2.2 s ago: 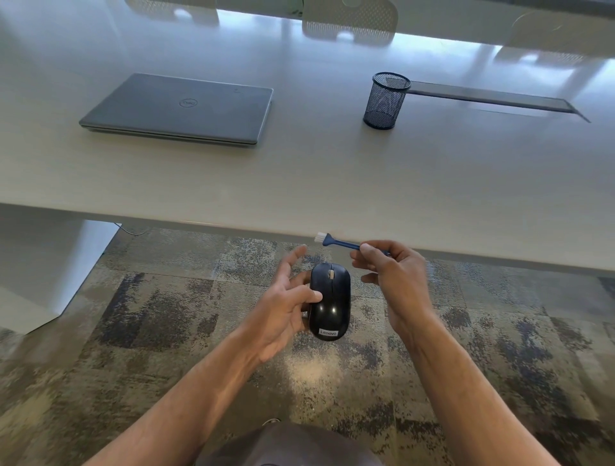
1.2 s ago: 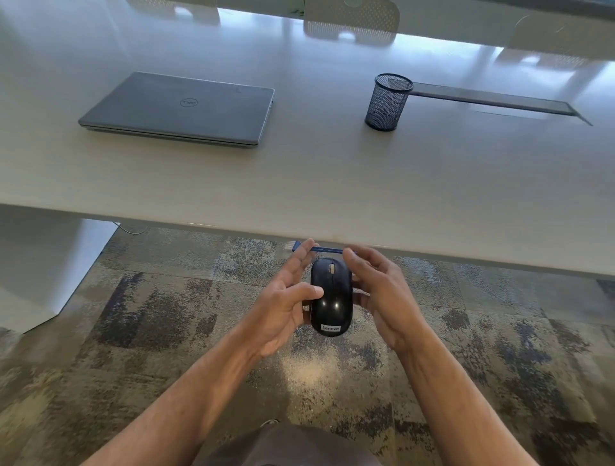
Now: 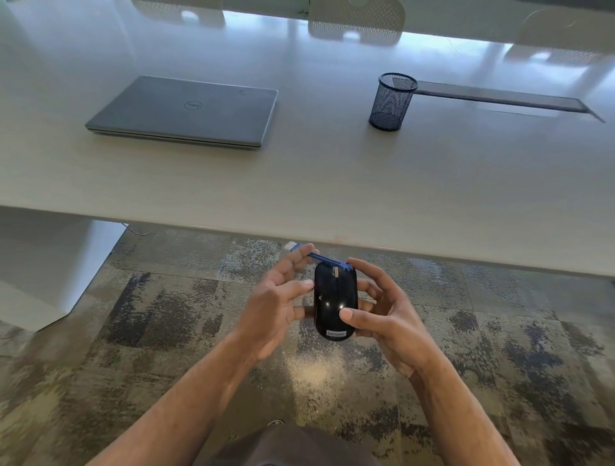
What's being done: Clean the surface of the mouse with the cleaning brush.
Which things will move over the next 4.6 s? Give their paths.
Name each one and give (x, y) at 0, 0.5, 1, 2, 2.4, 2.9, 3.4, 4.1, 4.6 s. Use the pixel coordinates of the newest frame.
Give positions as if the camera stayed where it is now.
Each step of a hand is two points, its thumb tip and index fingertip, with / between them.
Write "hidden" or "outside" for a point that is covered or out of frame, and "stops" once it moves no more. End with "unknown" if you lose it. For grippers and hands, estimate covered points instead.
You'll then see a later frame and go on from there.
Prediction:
black computer mouse: (335, 301) (349, 299) (356, 295) (351, 308) (341, 313) (341, 311) (342, 312) (354, 306) (358, 309)
blue cleaning brush with white bristles: (318, 257) (297, 257) (297, 277) (308, 268) (312, 239) (333, 267) (335, 279) (298, 309) (291, 289)
left hand: (311, 281)/(314, 248) (305, 268)/(305, 263) (308, 290)/(307, 280) (318, 275)/(319, 267) (322, 242)/(321, 237) (340, 272)/(338, 265) (339, 284)/(340, 276) (310, 309)/(309, 301) (303, 293)/(305, 287)
right hand: (344, 319)/(349, 265) (358, 316)/(363, 265) (364, 314)/(366, 264) (361, 327)/(358, 272) (350, 329)/(350, 275) (349, 325)/(352, 275) (350, 325)/(352, 273) (361, 327)/(361, 273) (368, 327)/(365, 275)

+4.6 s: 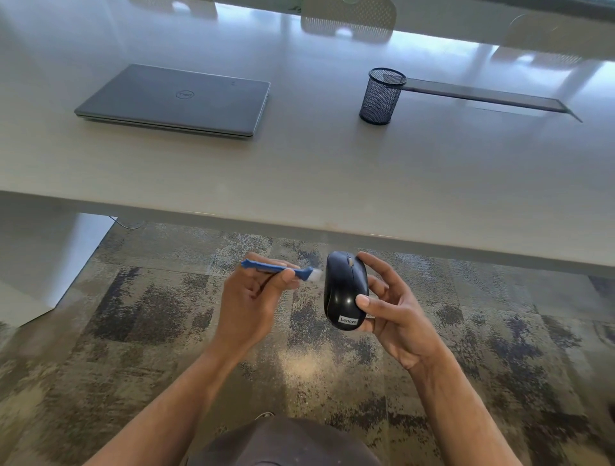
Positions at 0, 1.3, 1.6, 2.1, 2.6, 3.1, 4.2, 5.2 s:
black computer mouse: (346, 290) (354, 280) (346, 284) (349, 279) (347, 277) (342, 280) stops
blue cleaning brush with white bristles: (282, 270) (291, 302) (286, 262) (294, 305) (297, 285) (287, 279) (320, 308) (284, 275)
left hand: (292, 274)/(295, 268) (305, 303)/(303, 296) (300, 267)/(297, 262) (301, 307)/(299, 300) (307, 287)/(298, 283) (295, 278)/(292, 275) (326, 308)/(320, 302) (298, 277)/(291, 276)
right hand: (355, 307)/(353, 259) (363, 296)/(364, 253) (355, 300)/(355, 253) (356, 295)/(360, 251) (354, 293)/(359, 249) (349, 296)/(354, 251) stops

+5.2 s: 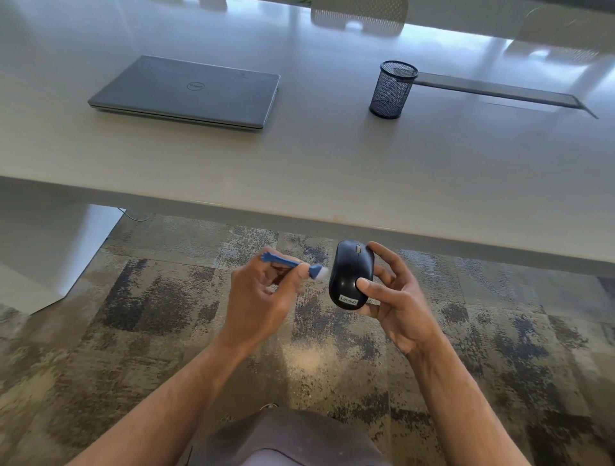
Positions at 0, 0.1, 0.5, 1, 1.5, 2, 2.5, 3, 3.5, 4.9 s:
black computer mouse: (352, 275) (352, 274) (352, 277) (345, 283) (349, 284) (346, 291) (347, 291) (337, 296) stops
blue cleaning brush with white bristles: (293, 265) (309, 278) (309, 272) (301, 237) (296, 257) (297, 248) (298, 282) (294, 252) (316, 255) (340, 252)
left hand: (307, 267)/(301, 267) (317, 278)/(313, 275) (316, 275)/(311, 272) (311, 238)/(305, 236) (303, 260)/(303, 258) (304, 250)/(301, 248) (305, 285)/(309, 281) (304, 257)/(301, 253) (317, 262)/(323, 250) (339, 256)/(345, 243)
right hand: (358, 291)/(363, 247) (358, 292)/(363, 247) (358, 294)/(363, 251) (355, 301)/(357, 254) (358, 302)/(359, 253) (356, 308)/(354, 258) (355, 308)/(354, 259) (343, 312)/(347, 263) (339, 315)/(343, 265) (338, 310)/(343, 261)

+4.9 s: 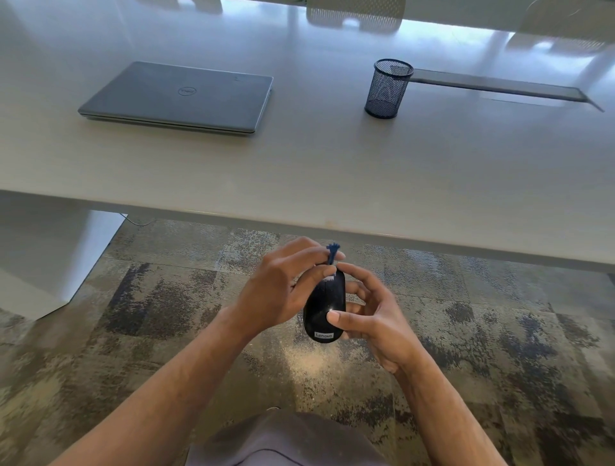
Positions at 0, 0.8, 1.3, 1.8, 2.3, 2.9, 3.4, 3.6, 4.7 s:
blue cleaning brush with white bristles: (331, 261) (315, 244) (318, 242) (320, 242) (320, 239) (320, 241) (322, 240) (334, 251) (327, 251)
left hand: (329, 266)/(336, 252) (313, 251)/(322, 235) (315, 250)/(324, 235) (316, 249)/(327, 233) (315, 247)/(325, 231) (320, 249)/(329, 232) (319, 249)/(329, 232) (331, 258)/(342, 242) (327, 260)/(335, 244)

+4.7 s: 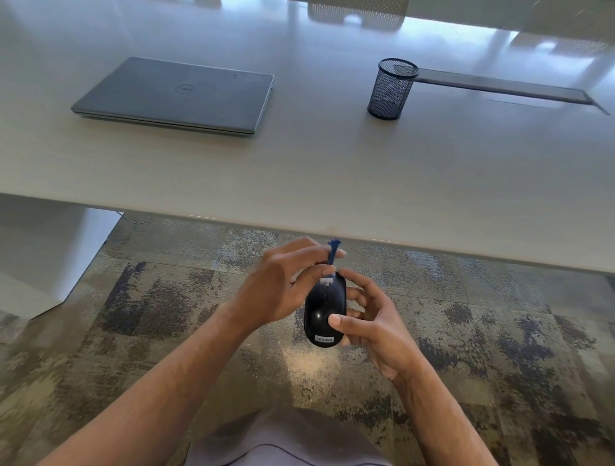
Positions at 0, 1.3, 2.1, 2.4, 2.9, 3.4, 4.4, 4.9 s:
blue cleaning brush with white bristles: (331, 260) (332, 265) (329, 253) (342, 256) (337, 251) (331, 250) (334, 257) (341, 261)
left hand: (330, 269)/(338, 253) (329, 272)/(340, 256) (325, 262)/(334, 245) (340, 263)/(349, 244) (336, 259)/(346, 240) (328, 259)/(338, 241) (330, 261)/(340, 245) (337, 266)/(347, 250)

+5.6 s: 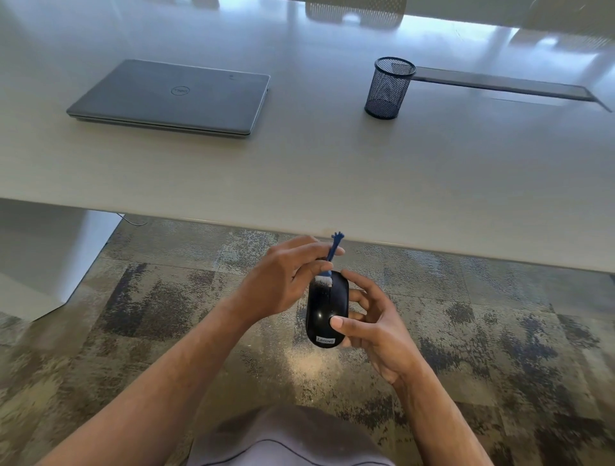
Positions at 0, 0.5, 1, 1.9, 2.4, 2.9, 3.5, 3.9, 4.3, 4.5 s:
left hand: (325, 261)/(337, 247) (332, 264)/(345, 248) (329, 262)/(343, 243) (324, 262)/(338, 244) (328, 264)/(341, 243) (330, 258)/(342, 236) (329, 256)/(343, 235) (332, 265)/(349, 245) (327, 256)/(340, 233) (331, 262)/(348, 241)

